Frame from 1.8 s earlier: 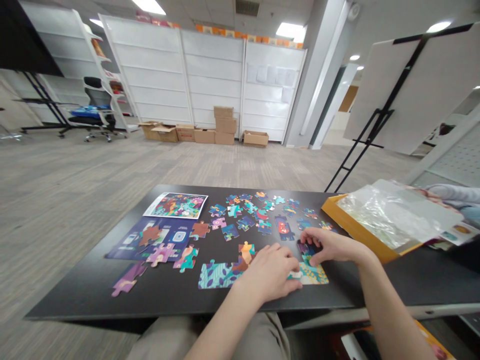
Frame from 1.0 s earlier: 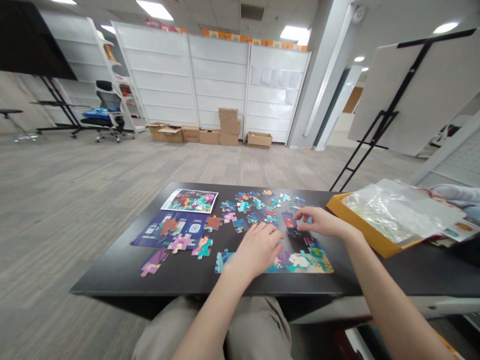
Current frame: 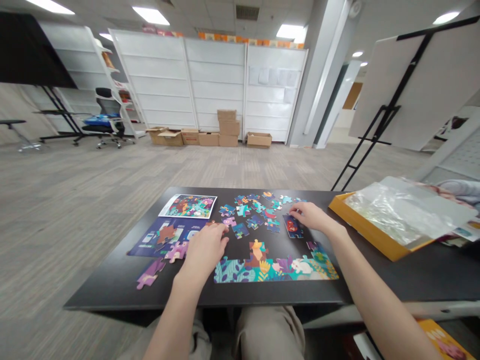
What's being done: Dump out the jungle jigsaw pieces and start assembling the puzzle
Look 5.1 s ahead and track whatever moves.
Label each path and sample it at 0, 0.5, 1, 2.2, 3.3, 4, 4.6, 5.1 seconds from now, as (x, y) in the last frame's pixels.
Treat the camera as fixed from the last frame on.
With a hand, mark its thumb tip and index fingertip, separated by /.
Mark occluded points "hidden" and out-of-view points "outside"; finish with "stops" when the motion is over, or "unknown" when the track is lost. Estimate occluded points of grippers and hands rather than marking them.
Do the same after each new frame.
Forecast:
left hand: (224, 238)/(227, 234) (216, 232)/(222, 231) (204, 228)/(208, 225) (231, 235)/(234, 230) (242, 240)/(242, 232) stops
right hand: (292, 213)/(290, 216) (294, 209)/(292, 212) (292, 209)/(291, 212) (303, 197)/(302, 197) (321, 195)/(318, 197) (322, 197)/(320, 200) (311, 206)/(311, 209) (295, 205)/(295, 207)

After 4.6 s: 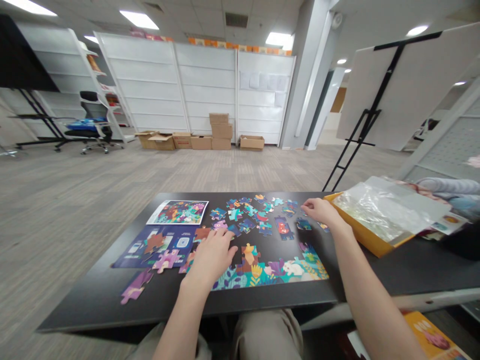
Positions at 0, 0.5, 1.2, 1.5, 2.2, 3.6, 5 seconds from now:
left hand: (233, 246)/(234, 237) (232, 247)/(234, 236) (136, 258)/(141, 252) (157, 259)/(162, 256) (195, 275)/(191, 284) (235, 252)/(237, 245) (245, 251)/(244, 246)
right hand: (302, 207)/(302, 210) (286, 207)/(287, 209) (286, 206)/(287, 207) (286, 206)/(286, 208) (285, 208)/(285, 210) (281, 210)/(281, 213) (258, 233)/(252, 232)

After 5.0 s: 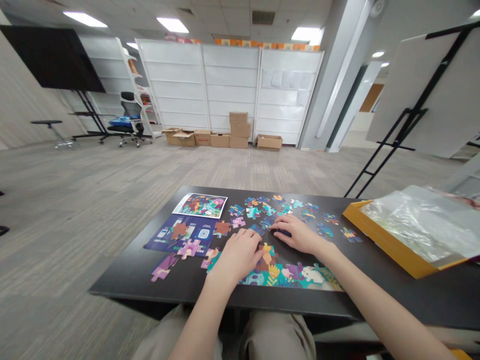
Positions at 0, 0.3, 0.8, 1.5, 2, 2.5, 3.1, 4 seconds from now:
red and teal puzzle piece: (280, 218) (280, 218) (280, 218) (280, 218) (280, 218) (282, 218) (285, 218) (265, 226)
left hand: (262, 250)/(261, 245) (260, 250)/(259, 245) (257, 251)/(257, 244) (253, 245)/(255, 242) (254, 249)/(255, 245) (261, 249)/(260, 243) (259, 248)/(258, 242) (223, 248)/(224, 243)
right hand: (275, 233)/(269, 231) (275, 233)/(270, 232) (277, 231)/(272, 226) (296, 223)/(297, 224) (300, 221)/(301, 224) (289, 220)/(281, 218) (283, 222)/(280, 219) (265, 220)/(257, 223)

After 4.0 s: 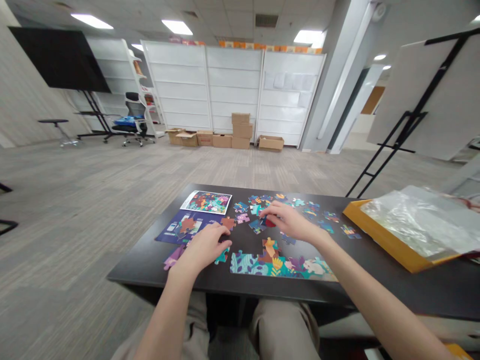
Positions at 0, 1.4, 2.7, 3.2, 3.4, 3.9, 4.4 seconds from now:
dark blue puzzle section with red bird: hidden hidden (305, 228) (303, 221) (303, 223) (305, 217) (253, 213)
red and teal puzzle piece: (269, 221) (241, 247) stops
left hand: (229, 242)/(230, 237) (237, 241)/(238, 239) (245, 232)/(246, 231) (257, 231)/(257, 230) (269, 235)/(269, 232) (257, 225)/(258, 222) (231, 224)/(235, 224)
right hand: (270, 216)/(262, 219) (273, 209)/(272, 212) (305, 236)/(298, 218) (301, 214)/(302, 213) (301, 218)/(302, 215) (303, 214)/(303, 206) (254, 212)/(252, 200)

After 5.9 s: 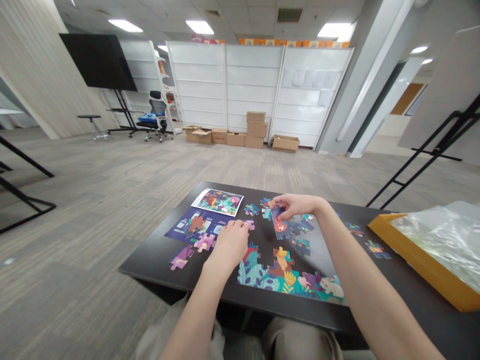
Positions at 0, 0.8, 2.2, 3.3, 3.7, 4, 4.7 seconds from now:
dark blue puzzle section with red bird: (281, 224) (291, 215) (283, 198) (252, 227) (252, 229) stops
brown puzzle piece: (241, 227) (241, 227) (281, 229) (281, 233) stops
pink puzzle piece: (250, 225) (296, 236) stops
left hand: (246, 234)/(249, 231) (301, 245)/(294, 242) (313, 255)/(300, 242) (242, 240)/(244, 242) (249, 249)/(248, 242) (248, 249)/(249, 243) (245, 240)/(247, 242)
right hand: (278, 223)/(271, 213) (289, 214)/(281, 205) (281, 200)/(279, 188) (250, 226)/(249, 214) (250, 227)/(247, 215) (251, 230)/(246, 220) (253, 234)/(247, 219)

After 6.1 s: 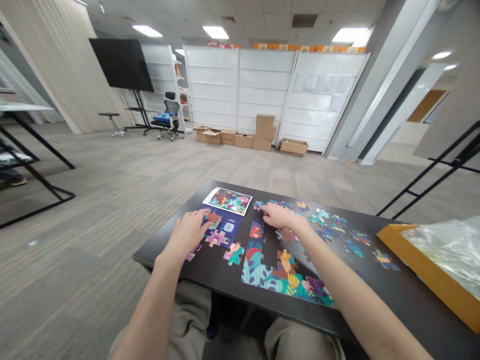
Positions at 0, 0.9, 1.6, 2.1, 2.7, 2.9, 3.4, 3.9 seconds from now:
reddish brown puzzle piece: (213, 217) hidden (238, 210) (231, 223) stops
turquoise and white puzzle piece: (273, 216) (273, 216) (273, 216) (273, 216) (273, 216) (273, 215) (282, 214) (292, 217)
left hand: (210, 222)/(210, 214) (206, 223)/(205, 207) (249, 225)/(250, 213) (264, 245)/(260, 231) (271, 236)/(264, 223) stops
right hand: (265, 217)/(261, 213) (264, 209)/(258, 206) (257, 210)/(259, 206) (260, 217)/(263, 211) (270, 211)/(268, 209) (273, 213)/(270, 209) (282, 220)/(278, 214) (291, 221)/(286, 215)

